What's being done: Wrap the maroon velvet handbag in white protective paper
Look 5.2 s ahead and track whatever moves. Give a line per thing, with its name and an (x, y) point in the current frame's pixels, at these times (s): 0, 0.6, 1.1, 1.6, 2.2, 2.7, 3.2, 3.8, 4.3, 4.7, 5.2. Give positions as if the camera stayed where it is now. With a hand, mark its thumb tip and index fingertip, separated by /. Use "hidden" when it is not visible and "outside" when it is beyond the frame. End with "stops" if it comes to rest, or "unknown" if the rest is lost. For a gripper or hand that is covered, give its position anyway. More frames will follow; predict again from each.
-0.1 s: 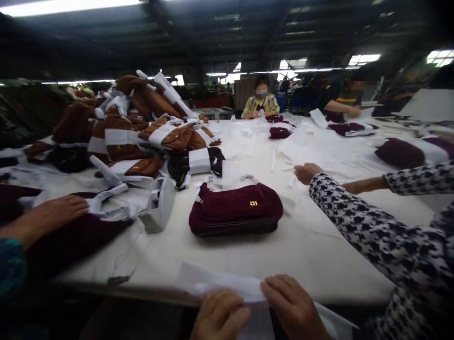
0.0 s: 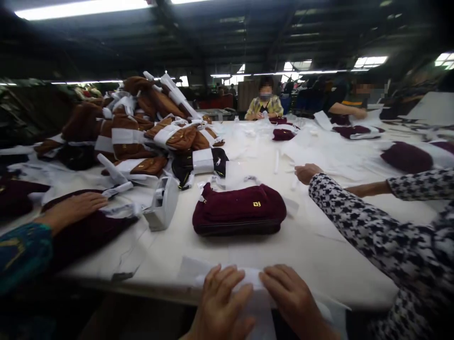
maroon velvet handbag: (239, 209) (239, 209) (239, 209) (239, 209) (239, 209) (235, 191) (234, 193) (236, 201) (236, 201) (236, 201) (229, 200)
rolled white paper strip: (252, 282) (236, 245) hidden hidden (243, 236) (260, 206) (257, 204) (258, 221) (260, 223) (251, 223) (249, 219)
left hand: (249, 322)/(250, 293) (231, 245)/(236, 241) unknown
right hand: (270, 285)/(260, 278) (247, 245)/(243, 243) unknown

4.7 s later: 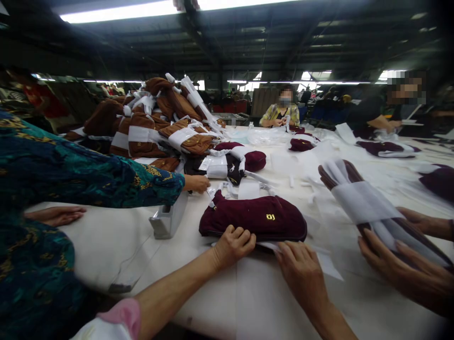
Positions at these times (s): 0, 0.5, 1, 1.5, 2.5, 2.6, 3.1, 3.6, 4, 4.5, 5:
rolled white paper strip: (270, 247) (268, 242) (268, 251) (265, 251) (272, 237) (270, 237) (264, 245) (256, 249) (259, 252) (258, 248) (259, 260)
left hand: (249, 242)/(255, 238) (248, 238)/(256, 233) (249, 248)/(258, 245) (250, 248)/(252, 250) (246, 232)/(252, 228) (246, 232)/(252, 228) (247, 244)/(254, 236) (250, 240)/(254, 238) (251, 247)/(255, 244) (249, 245)/(255, 242) (248, 255)/(252, 252)
right hand: (278, 255)/(277, 247) (291, 249)/(292, 246) (287, 257)/(279, 253) (285, 254)/(277, 253) (258, 236)/(262, 234) (256, 237)/(260, 235) (259, 242)/(256, 243) unknown

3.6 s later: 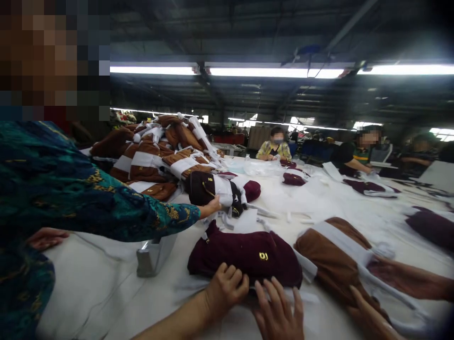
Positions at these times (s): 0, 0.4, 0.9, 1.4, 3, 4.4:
rolled white paper strip: (250, 295) (253, 299) (253, 294) (253, 310) hidden (233, 305)
wide white paper band: (240, 323) (240, 323) (240, 323) (240, 323) (241, 278) (245, 270)
left hand: (243, 283)/(248, 280) (244, 292)/(250, 288) (243, 290)/(249, 285) (241, 302)/(246, 298) unknown

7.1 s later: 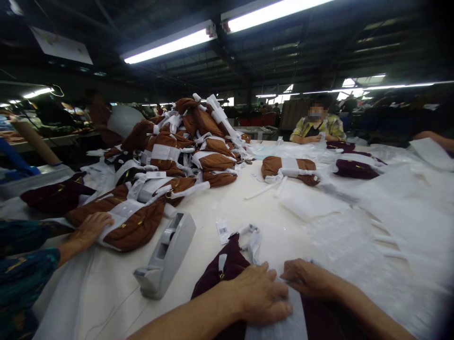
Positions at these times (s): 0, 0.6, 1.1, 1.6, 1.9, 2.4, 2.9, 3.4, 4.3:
maroon velvet handbag: (270, 307) (277, 324) stops
wide white paper band: (284, 316) (281, 283) (281, 297) (281, 333) outside outside outside outside (284, 315)
left hand: (292, 318)/(289, 302) (291, 312)/(290, 296) (290, 314)/(288, 297) (291, 318)/(289, 305) (292, 317)/(286, 309) (293, 317)/(285, 305) (258, 324)/(270, 310) (261, 325)/(270, 306) outside/(296, 319)
right hand: (289, 286)/(291, 295) (276, 231)/(281, 230) unknown

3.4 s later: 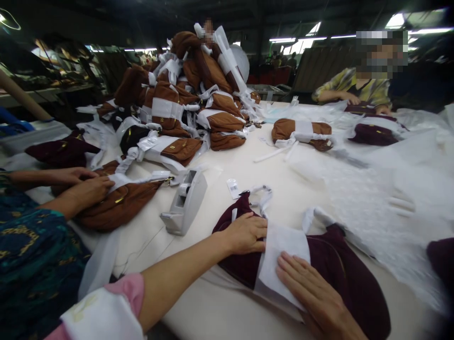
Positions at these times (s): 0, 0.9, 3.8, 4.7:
wide white paper band: (283, 262) (295, 244) (284, 236) (294, 258)
piece of clear tape: hidden hidden (144, 238) (299, 294)
left hand: (272, 251)/(279, 240) (302, 283)/(304, 247) (283, 267)/(289, 249) (295, 291)/(308, 264)
right hand: (299, 301)/(279, 274) (295, 306)/(276, 287) (147, 222)/(152, 226) (303, 292)/(305, 308)

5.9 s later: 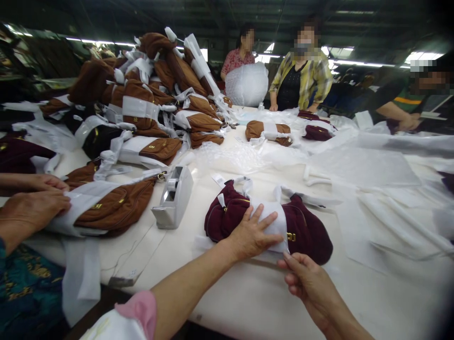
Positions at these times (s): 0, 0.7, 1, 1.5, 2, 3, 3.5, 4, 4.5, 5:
piece of clear tape: hidden hidden hidden hidden hidden hidden (142, 220) (209, 239) (261, 241) (261, 247)
right hand: (281, 253)/(292, 260) (273, 272)/(282, 283) (290, 263)/(288, 242) (291, 278)/(287, 257) (268, 271)/(274, 247) (192, 206)/(192, 205) (148, 216)/(149, 219) (208, 240)/(212, 251) (263, 238)/(264, 245) (261, 246)/(265, 251)

